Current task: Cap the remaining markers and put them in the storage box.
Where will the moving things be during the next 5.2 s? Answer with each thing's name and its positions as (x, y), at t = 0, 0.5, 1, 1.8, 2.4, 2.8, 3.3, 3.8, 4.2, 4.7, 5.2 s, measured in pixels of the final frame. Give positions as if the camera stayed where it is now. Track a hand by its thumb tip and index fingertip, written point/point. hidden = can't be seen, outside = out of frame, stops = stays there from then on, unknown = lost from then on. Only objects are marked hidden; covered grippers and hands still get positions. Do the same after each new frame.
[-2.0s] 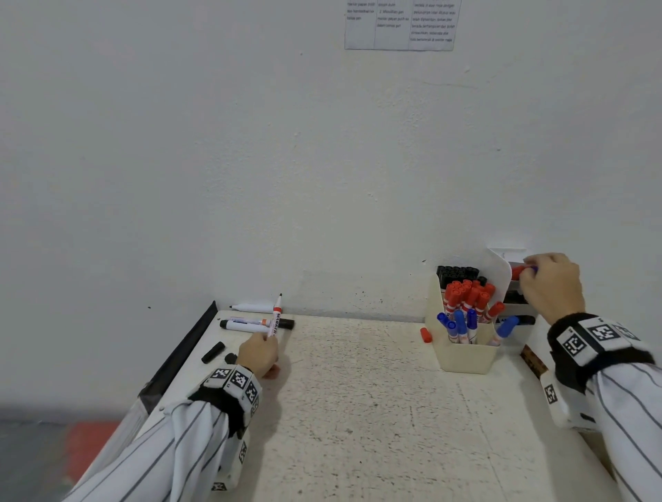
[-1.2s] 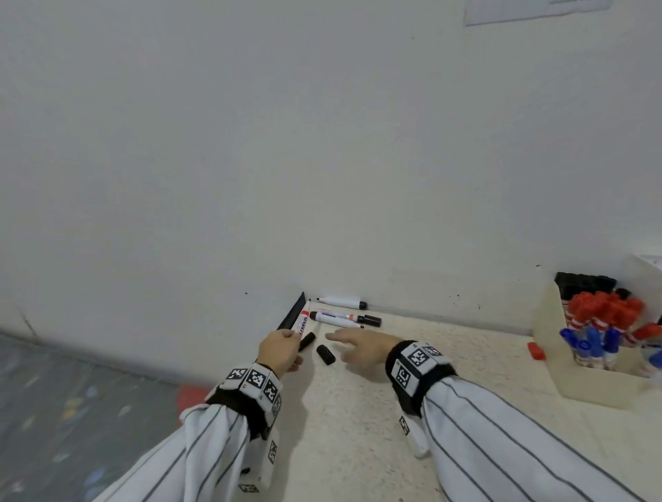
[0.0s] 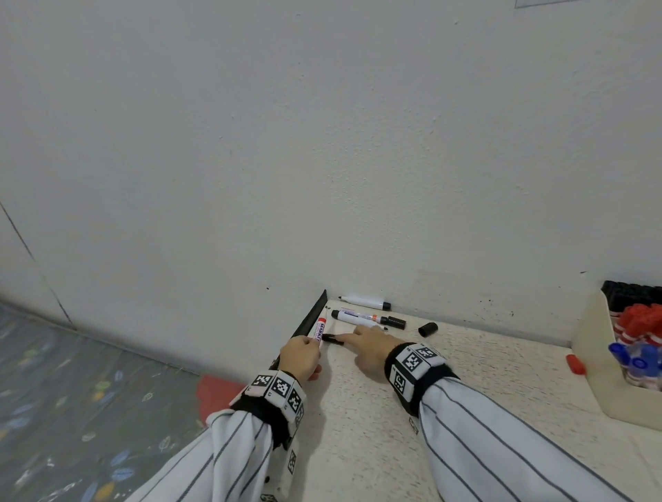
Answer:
red whiteboard marker: (319, 328) (332, 327) (396, 331) (430, 346) (449, 352) (449, 352) (467, 339) (464, 334) (606, 296) (659, 316) (638, 322)
red marker cap: (575, 363) (575, 363) (547, 355) (500, 341) (482, 343) (483, 346) (489, 333) (493, 318) (645, 262) outside (651, 295)
white marker with black end: (358, 320) (358, 320) (358, 320) (358, 320) (358, 320) (358, 320) (358, 320) (358, 320) (345, 316) (342, 322) (404, 331)
long black marker cap: (332, 338) (375, 342) (508, 331) stops
left hand: (313, 338)/(320, 343) (326, 337)/(332, 343) (387, 339)/(393, 346) (417, 349)/(417, 348) (430, 353)/(438, 351) (440, 364)/(441, 349) (453, 333)/(451, 355) (442, 319)/(451, 348) (381, 332)/(374, 312) (376, 330)/(378, 325) (404, 324)/(396, 328)
right hand: (363, 352)/(335, 334) (385, 346)/(384, 350) (528, 349)/(520, 343) (503, 346)/(491, 340) (478, 351)/(468, 338) (475, 322)/(495, 354) (489, 315)/(498, 337) (494, 302)/(500, 325) (635, 261)/(630, 259) outside (659, 296)/(646, 291)

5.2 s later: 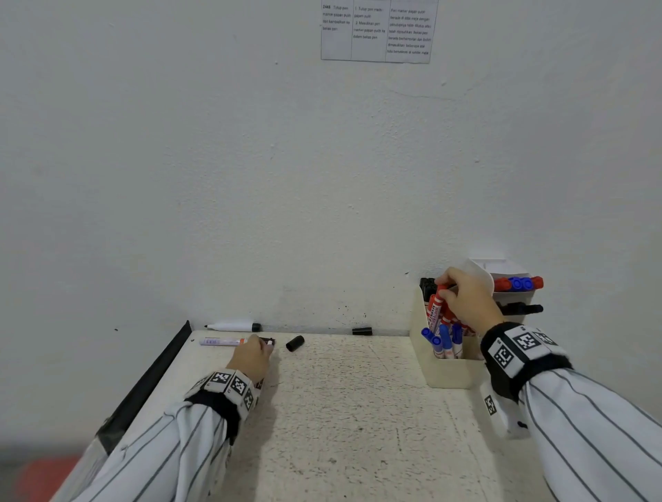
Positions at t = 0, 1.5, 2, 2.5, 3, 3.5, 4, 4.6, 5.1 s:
white marker with black end: (268, 350) (263, 359) (260, 360) (258, 353) (269, 358) (270, 358) (272, 360) (278, 366) (313, 361)
short black marker cap: (295, 343) (295, 343) (292, 343) (306, 349) (311, 326) (314, 339) (296, 350) (299, 357) (336, 352)
left hand: (266, 344)/(261, 348) (272, 360)/(265, 356) (269, 355)/(264, 360) (259, 355)/(261, 356) (276, 360)/(272, 354) (280, 361)/(274, 354) (285, 369)/(283, 355) (294, 375)/(290, 363) (326, 359)/(326, 349)
right hand: (444, 287)/(438, 283) (400, 273)/(391, 270) (303, 344)/(286, 332) (304, 357)/(306, 350) (301, 335)/(305, 324) (310, 332)/(302, 328) (301, 356)/(296, 345) (303, 348)/(303, 353) (333, 331)/(343, 353)

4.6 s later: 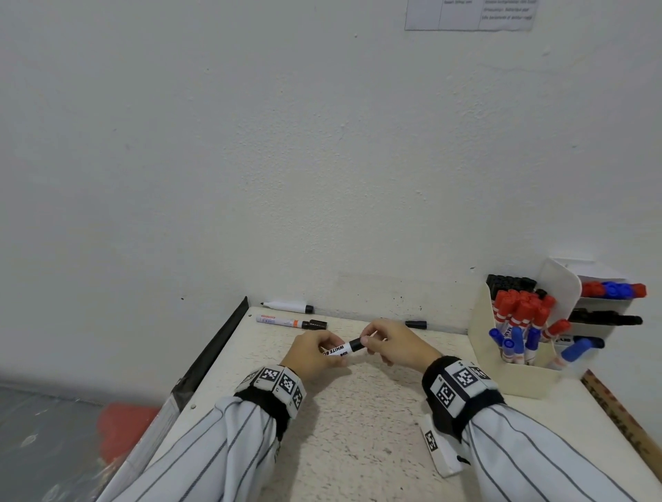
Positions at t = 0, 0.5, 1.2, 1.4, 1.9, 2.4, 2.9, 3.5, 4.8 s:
white marker with black end: (339, 350) (376, 347) (402, 372) (404, 373) (399, 371) (406, 370) (412, 373) (407, 372) (597, 342)
short black marker cap: (357, 344) (398, 342) (425, 367) (426, 369) (427, 365) (424, 363) (423, 366) (419, 364) (632, 345)
left hand: (349, 361)/(345, 348) (386, 349)/(384, 338) (414, 375)/(413, 362) (419, 377)/(415, 365) (409, 377)/(407, 359) (419, 365)/(409, 393) (422, 366)/(421, 395) (419, 366)/(400, 389) (290, 324)/(290, 319)
right hand: (360, 335)/(360, 340) (395, 321)/(405, 344) (418, 348)/(424, 359) (420, 350)/(422, 361) (414, 336)/(420, 361) (427, 344)/(432, 362) (425, 345)/(430, 363) (426, 350)/(429, 364) (612, 337)/(631, 335)

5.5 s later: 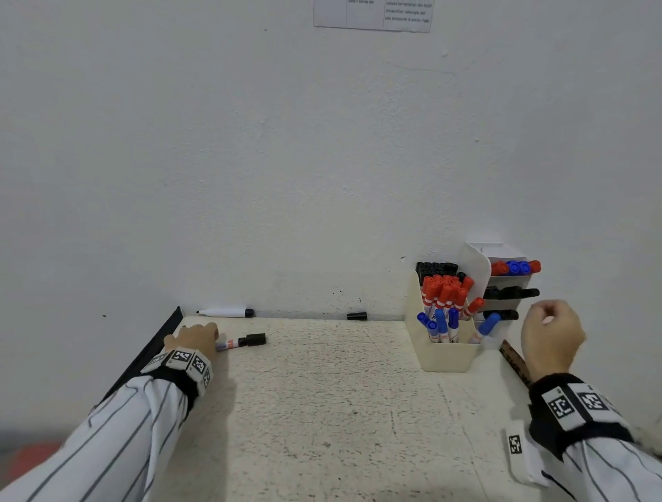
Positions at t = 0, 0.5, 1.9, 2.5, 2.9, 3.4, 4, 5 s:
black marker with orange and blue label: (228, 345) (227, 355) (271, 344) (291, 351) (314, 356) (319, 356) (315, 351) (535, 299)
long black marker cap: (357, 316) (357, 316) (324, 314) (320, 339) (336, 340) (344, 344) (342, 335) (578, 291)
left hand: (206, 338)/(213, 335) (231, 352)/(206, 369) (265, 353)/(267, 350) (296, 347)/(299, 345) (321, 348)/(323, 364) (322, 348)/(321, 355) (320, 350)/(325, 336) (256, 329)/(256, 327)
right hand: (543, 309)/(534, 309) (349, 298)/(341, 305) (326, 321)/(316, 316) (321, 319)/(333, 345) (338, 319)/(346, 341) (346, 318)/(358, 351) (341, 324)/(346, 341) (574, 286)/(578, 280)

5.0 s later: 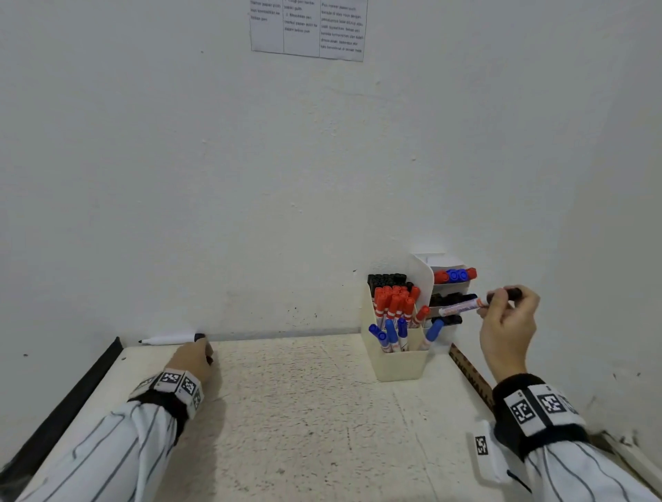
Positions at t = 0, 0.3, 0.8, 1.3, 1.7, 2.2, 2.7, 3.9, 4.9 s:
black marker with orange and blue label: (462, 306) (458, 302) (451, 312) (436, 322) hidden hidden hidden hidden hidden
white marker with black end: (172, 338) (172, 338) (172, 338) (172, 338) (172, 338) (172, 338) (172, 338) (177, 363) (256, 369)
long black marker cap: (505, 295) (499, 298) (472, 310) (446, 320) (446, 321) hidden hidden hidden hidden
short black marker cap: (209, 359) (215, 356) (223, 361) (225, 362) (224, 362) (192, 367) (152, 382) (148, 383) (219, 373)
left hand: (206, 355)/(206, 353) (212, 356)/(215, 355) (223, 357)/(224, 354) (226, 360)/(226, 359) (226, 362)/(224, 360) (198, 369)/(192, 363) (153, 383)/(156, 377) (158, 382)/(151, 375) (220, 367)/(220, 361)
right hand: (501, 290)/(504, 285) (499, 295)/(501, 291) (471, 311)/(470, 302) (447, 329)/(445, 323) (457, 332)/(451, 317) (454, 278)/(442, 273) (237, 333)/(227, 332) (203, 365)/(190, 359) (248, 373)/(255, 369)

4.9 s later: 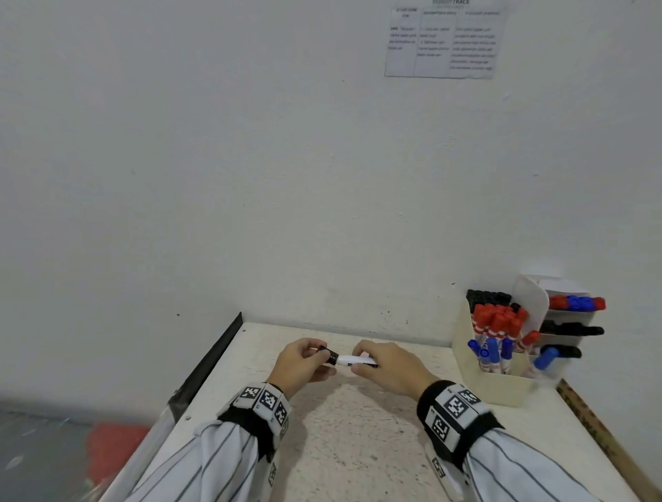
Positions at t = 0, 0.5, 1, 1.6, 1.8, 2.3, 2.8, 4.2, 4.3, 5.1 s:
white marker with black end: (355, 360) (379, 363) (383, 375) (390, 385) (392, 390) (399, 387) (408, 384) (561, 349) (553, 348) hidden
short black marker cap: (328, 356) (352, 361) (360, 370) (370, 382) (374, 387) hidden hidden (577, 347) (566, 346) hidden
left hand: (326, 352)/(327, 346) (351, 361)/(352, 354) (362, 355)/(358, 380) (372, 352)/(365, 390) (375, 352)/(366, 390) (378, 348)/(374, 386) (388, 344)/(383, 381) (484, 351)/(490, 334) (482, 350)/(493, 331) (488, 348)/(501, 328)
right hand: (351, 362)/(355, 360) (372, 364)/(371, 359) (372, 376)/(372, 379) (380, 386)/(381, 389) (379, 386)/(384, 403) (388, 391)/(379, 389) (392, 384)/(385, 385) (571, 353)/(572, 336) (565, 355)/(564, 339) (509, 364)/(511, 328)

